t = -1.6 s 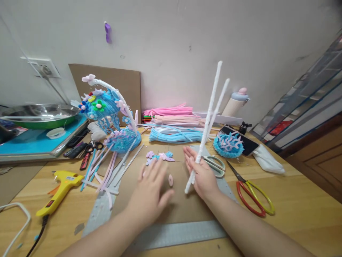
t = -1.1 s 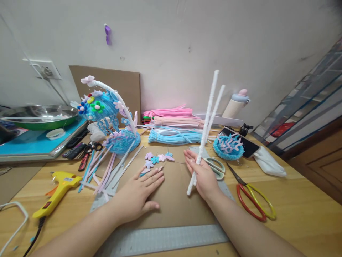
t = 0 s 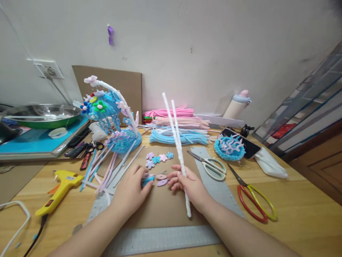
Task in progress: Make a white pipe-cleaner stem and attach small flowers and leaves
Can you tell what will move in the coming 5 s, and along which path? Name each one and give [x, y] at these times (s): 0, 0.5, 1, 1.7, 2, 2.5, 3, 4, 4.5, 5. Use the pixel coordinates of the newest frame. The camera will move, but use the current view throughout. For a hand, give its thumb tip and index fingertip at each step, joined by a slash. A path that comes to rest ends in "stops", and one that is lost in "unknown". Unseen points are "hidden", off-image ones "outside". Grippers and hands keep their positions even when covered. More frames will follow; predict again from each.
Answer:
forked white pipe-cleaner stem: [179, 150] [198, 144] [215, 139] [212, 139] [211, 138] [220, 133] [232, 147] [187, 132] [177, 134] [170, 133]
blue pipe-cleaner leaf: [148, 180] [139, 178] [166, 176] [163, 181] stops
small lilac flower: [150, 164] [150, 164] [150, 164] [150, 163] [153, 157] stops
left hand: [150, 180]/[150, 177] [143, 179]/[145, 183] [164, 180]/[172, 172] [153, 166]/[149, 155] [155, 161]/[154, 153] [186, 202]/[184, 206] [177, 226]/[179, 220] [185, 164]/[191, 180] [173, 169]/[181, 177] [163, 172]/[165, 187]
right hand: [176, 171]/[173, 167] [188, 162]/[186, 161] [198, 155]/[197, 155] [196, 157]/[195, 156] [195, 157]/[194, 157] [194, 168]/[186, 171] [181, 199]/[171, 203] [163, 206]/[166, 214] [159, 205]/[161, 216] [160, 209]/[159, 216]

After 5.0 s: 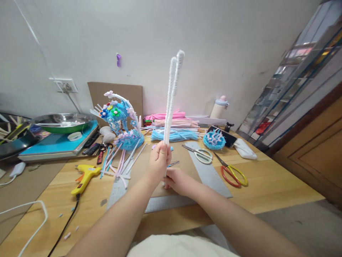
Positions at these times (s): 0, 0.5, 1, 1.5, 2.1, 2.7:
forked white pipe-cleaner stem: [168, 125] [192, 124] [164, 181] [144, 199] [134, 196] [109, 184]
left hand: [166, 142]/[168, 154] [182, 149]/[179, 162] [160, 192]/[153, 206] unknown
right hand: [164, 179]/[165, 183] [198, 116]/[185, 118] [200, 132]/[193, 143] [170, 157]/[167, 166] [165, 159]/[165, 164] [165, 164]/[168, 170]

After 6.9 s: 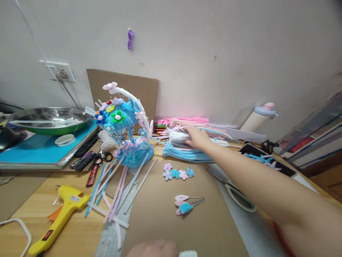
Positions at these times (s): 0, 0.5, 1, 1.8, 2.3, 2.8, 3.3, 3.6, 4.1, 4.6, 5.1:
single white pipe cleaner: hidden [207, 131] [218, 142] outside outside outside outside outside outside outside outside
right hand: [183, 142]/[183, 130] [192, 129]/[189, 129] [210, 145]/[194, 140] outside outside/[192, 254] outside/[195, 253] outside outside outside outside outside

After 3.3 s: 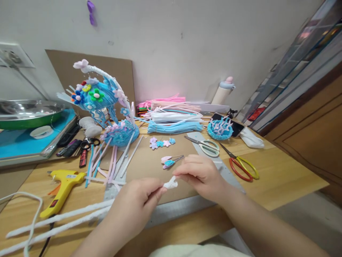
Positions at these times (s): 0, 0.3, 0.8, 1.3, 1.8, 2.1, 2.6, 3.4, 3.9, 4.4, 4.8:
forked white pipe-cleaner stem: [99, 209] [100, 209] [101, 209] [100, 210] [98, 211] [98, 211] [98, 215] [95, 216] [99, 214] stops
single white pipe cleaner: [198, 170] [196, 173] [194, 173] [195, 174] [196, 180] [201, 183] [196, 185] [198, 187] [197, 183] [200, 186] [196, 183]
left hand: [165, 189]/[154, 203] [164, 187]/[154, 202] [165, 191]/[154, 207] [164, 190]/[154, 205] [162, 188]/[154, 204] [162, 189]/[156, 204] [163, 193]/[155, 209] [165, 192]/[156, 206] [166, 190]/[159, 205] [166, 192]/[162, 204] [166, 195]/[157, 210]
right hand: [179, 175]/[173, 176] [184, 182]/[177, 183] [182, 179]/[174, 180] [186, 180]/[177, 180] [183, 183]/[176, 181] [175, 188]/[170, 180] [171, 191]/[176, 199] [170, 190]/[171, 201] [179, 189]/[171, 191] [179, 200]/[182, 206] [176, 194]/[177, 197]

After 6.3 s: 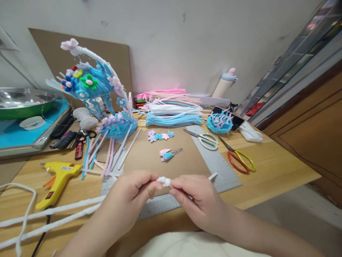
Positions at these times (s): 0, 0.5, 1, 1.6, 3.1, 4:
single white pipe cleaner: [190, 188] [188, 192] [186, 177] [187, 190] [169, 182] [185, 189]
left hand: [161, 182]/[159, 193] [161, 185]/[159, 193] [163, 194]/[162, 203] [157, 185]/[158, 188] [162, 192]/[161, 201] [159, 188]/[162, 192]
right hand: [173, 193]/[168, 196] [179, 199]/[176, 203] [172, 184]/[173, 190] [173, 200]/[169, 204] [168, 177]/[165, 183] [177, 198]/[179, 207]

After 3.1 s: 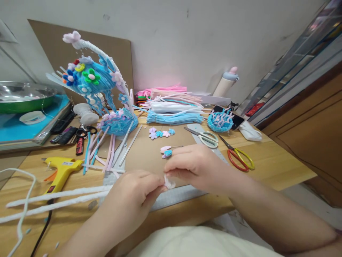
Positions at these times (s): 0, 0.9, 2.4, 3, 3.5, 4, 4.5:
forked white pipe-cleaner stem: [94, 193] [95, 193] [92, 194] [95, 191] [93, 189] [102, 185] [127, 175]
single white pipe cleaner: [172, 177] [187, 184] [172, 176] [172, 173] [178, 178] [189, 187] [209, 157]
left hand: [164, 186]/[163, 195] [161, 183]/[164, 187] [158, 178]/[161, 180] [159, 174]/[158, 177] [158, 177]/[158, 185] [178, 186]/[176, 195] [200, 159]/[196, 169]
right hand: [171, 171]/[168, 178] [179, 192]/[181, 201] [170, 184]/[166, 190] [172, 183]/[172, 190] [175, 189]/[173, 193] [186, 183]/[183, 186] [208, 158]/[206, 162]

